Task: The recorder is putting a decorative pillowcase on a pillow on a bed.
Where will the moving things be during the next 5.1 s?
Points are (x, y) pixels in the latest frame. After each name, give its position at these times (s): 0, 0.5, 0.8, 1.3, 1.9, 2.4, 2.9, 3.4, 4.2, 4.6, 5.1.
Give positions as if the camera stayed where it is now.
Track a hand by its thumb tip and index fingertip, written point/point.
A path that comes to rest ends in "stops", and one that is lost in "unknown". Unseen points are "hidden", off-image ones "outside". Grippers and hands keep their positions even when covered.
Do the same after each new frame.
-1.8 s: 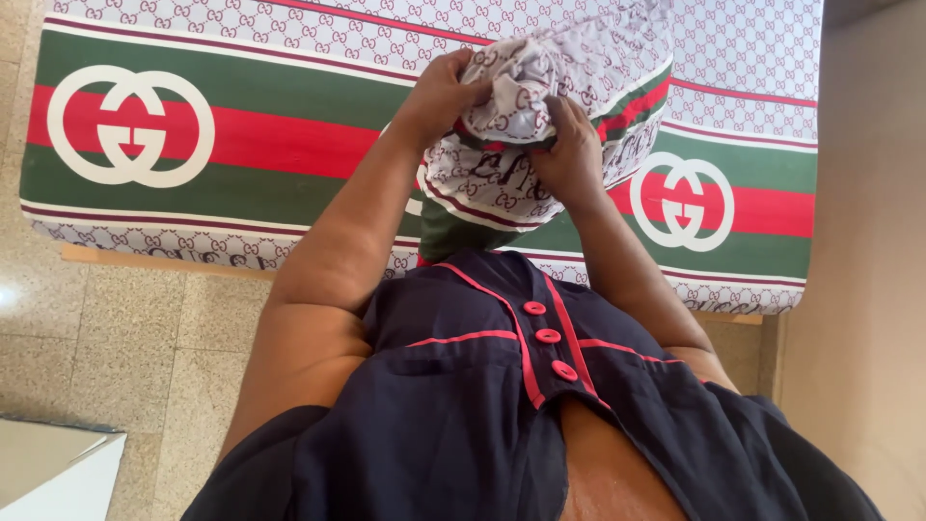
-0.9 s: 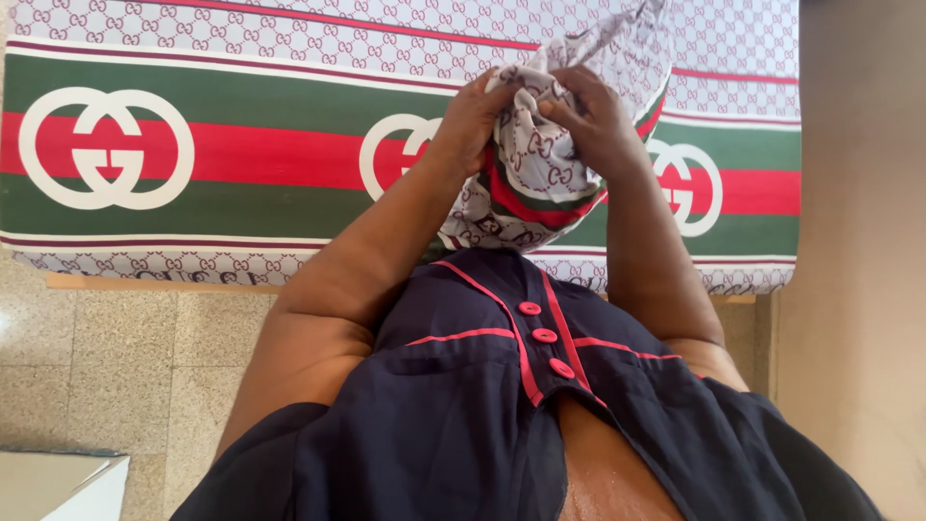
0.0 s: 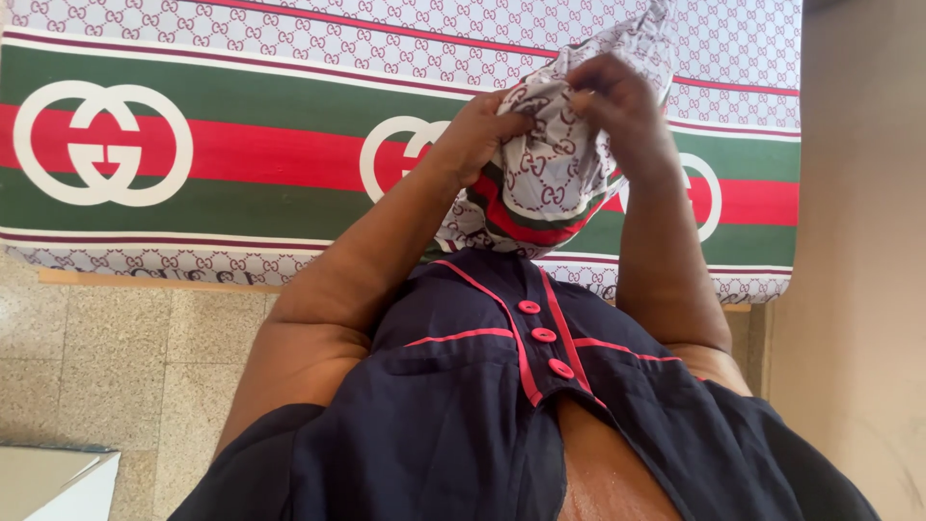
left hand: (533, 128)/(547, 113) (535, 142)/(546, 119) (522, 128)/(542, 99) (549, 151)/(563, 130) (543, 126)/(562, 131) (552, 138)/(568, 132) (528, 122)/(551, 126) (537, 90)/(556, 87) (549, 126)/(562, 118) (560, 127)/(573, 108) (575, 100)/(590, 88)
right hand: (578, 98)/(582, 82) (570, 130)/(577, 104) (560, 128)/(570, 107) (578, 105)/(592, 92) (577, 115)/(587, 100) (594, 110)/(596, 104) (603, 132)/(620, 103) (575, 147)/(586, 147) (596, 137)/(598, 137) (594, 139)/(597, 134) (624, 151)/(633, 142)

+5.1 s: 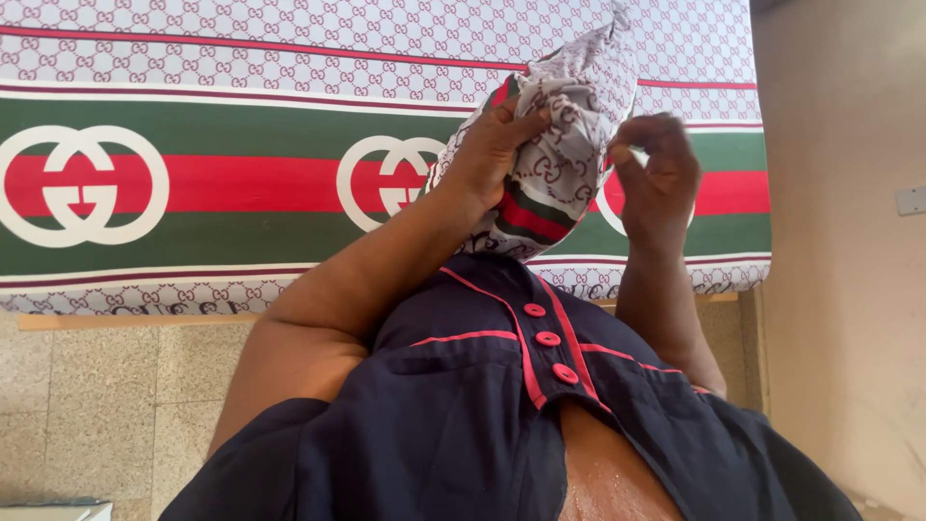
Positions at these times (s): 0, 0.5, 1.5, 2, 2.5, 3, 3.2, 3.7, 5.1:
left hand: (549, 112)/(563, 100) (556, 131)/(570, 128) (547, 129)/(554, 115) (552, 149)/(528, 77) (561, 127)/(550, 136) (548, 131)/(552, 137) (549, 138)/(549, 135) (532, 129)/(532, 131) (537, 131)/(543, 131)
right hand: (599, 158)/(607, 149) (575, 138)/(579, 133) (558, 174)/(569, 162) (590, 153)/(595, 147) (568, 166)/(581, 156) (564, 167)/(577, 158) (562, 169)/(574, 162) (566, 170)/(580, 163) (569, 130)/(567, 130)

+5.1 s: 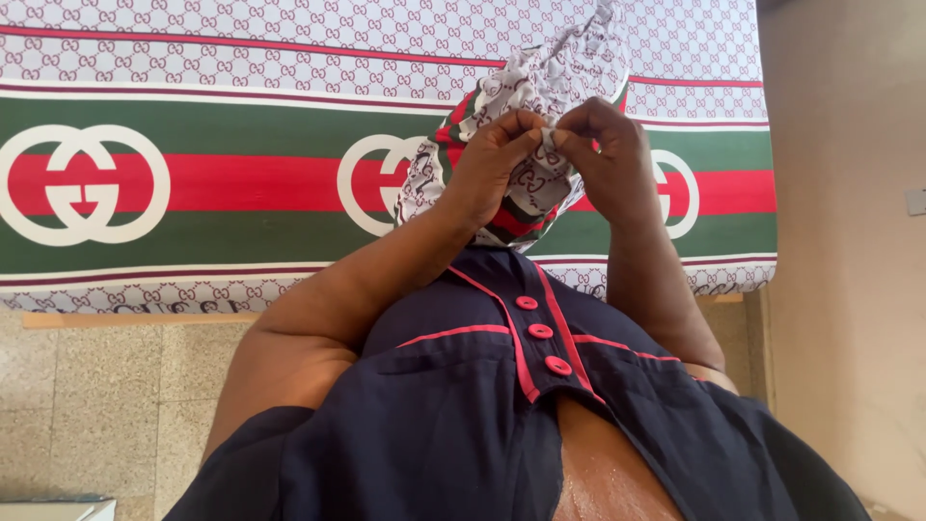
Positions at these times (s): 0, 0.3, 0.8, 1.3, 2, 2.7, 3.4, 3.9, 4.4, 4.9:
left hand: (537, 132)/(544, 132) (538, 127)/(543, 131) (535, 127)/(540, 125) (531, 129)/(539, 129) (526, 122)/(533, 121) (535, 129)/(535, 131) (533, 131)/(532, 132) (507, 123)/(492, 109) (512, 128)/(500, 119) (457, 90)/(460, 98)
right hand: (569, 131)/(567, 130) (573, 128)/(571, 127) (561, 123)/(562, 124) (564, 123)/(561, 123) (551, 133)/(559, 126) (563, 130)/(565, 131) (565, 132)/(568, 132) (600, 128)/(600, 130) (602, 138)/(601, 139) (629, 142)/(623, 142)

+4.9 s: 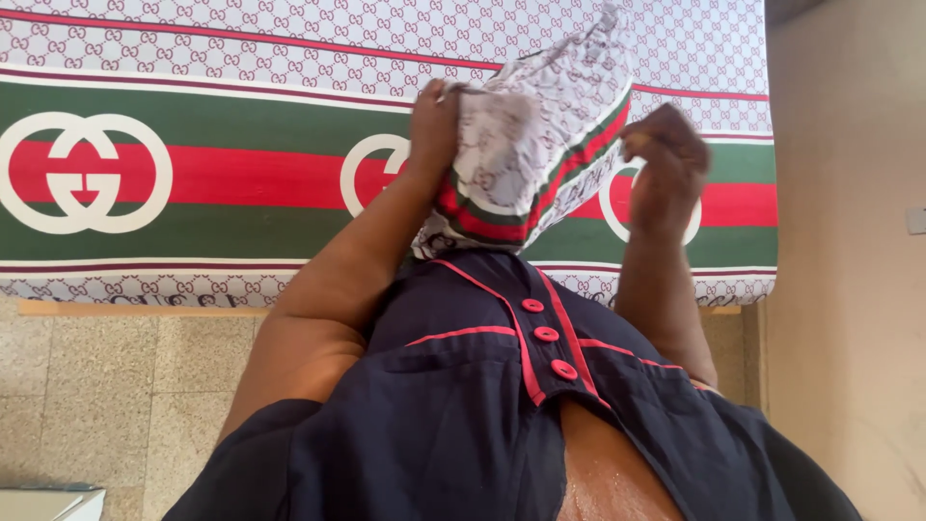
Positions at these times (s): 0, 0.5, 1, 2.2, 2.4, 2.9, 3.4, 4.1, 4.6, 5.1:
pillow in a grey, green and red patterned pillowcase: (524, 142) (530, 143) (531, 141) (609, 179) (597, 181) (581, 167) (575, 165) (570, 166) (565, 164) (561, 157)
left hand: (464, 86)/(467, 94) (482, 97)/(489, 108) (490, 107)/(489, 109) (635, 217)/(655, 197) (625, 187)/(641, 169) (592, 136)/(614, 125) (600, 165)/(614, 142) (601, 170)/(615, 148) (581, 147)/(591, 124) (580, 88)/(595, 85)
right hand: (638, 143)/(633, 143) (539, 157)/(559, 157) (574, 152)/(580, 152) (741, 188)/(751, 187) (751, 200)/(719, 187) (637, 189)/(633, 182) (636, 177)/(639, 141) (645, 122)/(639, 132) (630, 127)/(623, 138) (634, 90)/(628, 105)

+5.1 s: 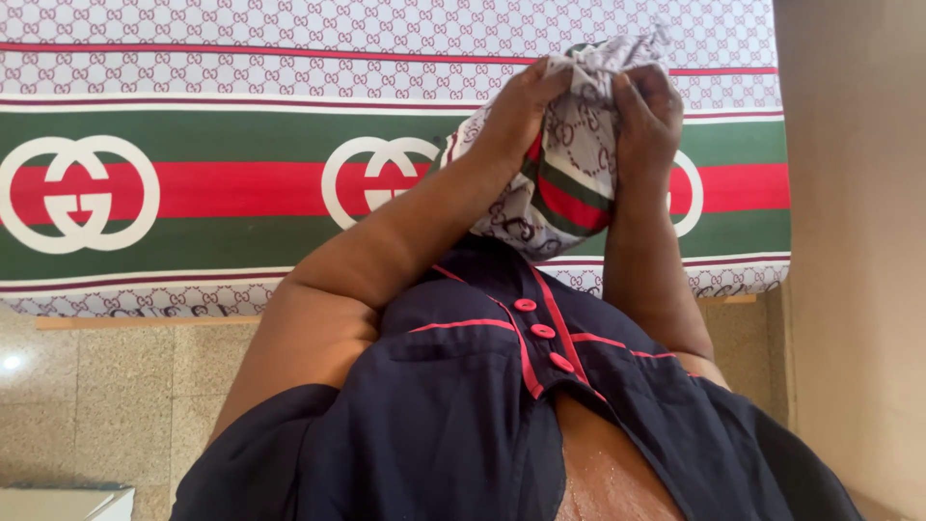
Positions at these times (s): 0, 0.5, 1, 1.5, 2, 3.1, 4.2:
pillow in a grey, green and red patterned pillowcase: (553, 152) (545, 147) (533, 130) (528, 130) (520, 132) (531, 142) (538, 143)
left hand: (567, 83)/(583, 79) (546, 57)/(553, 49) (533, 17)/(539, 24) (499, 23)/(506, 22) (496, 30)/(502, 26) (503, 72)/(512, 58) (521, 95)/(539, 61)
right hand: (621, 82)/(616, 96) (585, 57)/(583, 73) (563, 22)/(559, 37) (544, 33)/(543, 48) (532, 41)/(533, 55) (542, 75)/(534, 70) (571, 81)/(572, 71)

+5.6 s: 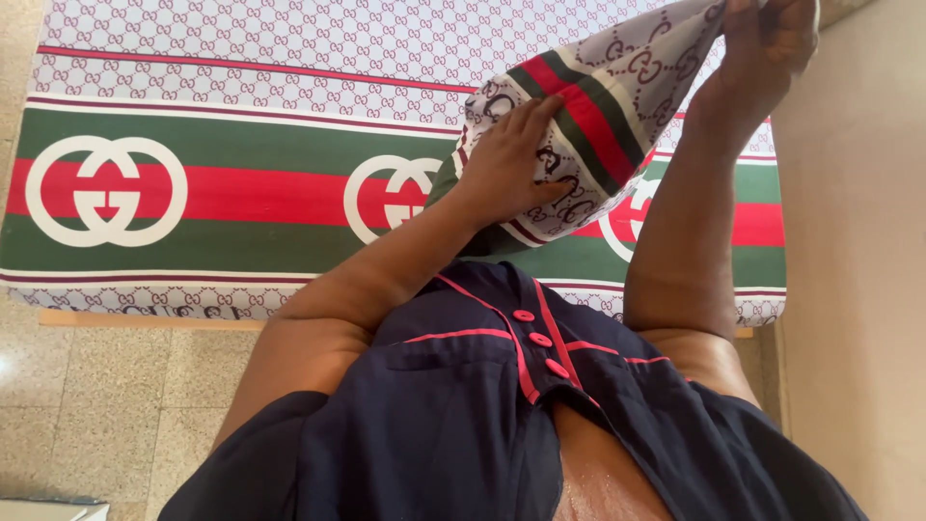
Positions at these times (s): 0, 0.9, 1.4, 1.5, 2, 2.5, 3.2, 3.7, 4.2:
pillow in a grey, green and red patterned pillowcase: (557, 137) (543, 96) (501, 119) (500, 118) (495, 117) (519, 116) (530, 149) stops
left hand: (565, 190)/(553, 98) (466, 20)/outside (459, 6)/(447, 0) outside outside outside (567, 68)/(543, 37) (560, 69)/(555, 43) (566, 75)/(555, 35)
right hand: outside/(748, 2) outside (759, 38)/(767, 59) (769, 48)/(777, 69) (778, 83)/(778, 99) (741, 100)/(770, 89) (592, 60)/(596, 50) (591, 59)/(597, 55) (585, 51)/(590, 53)

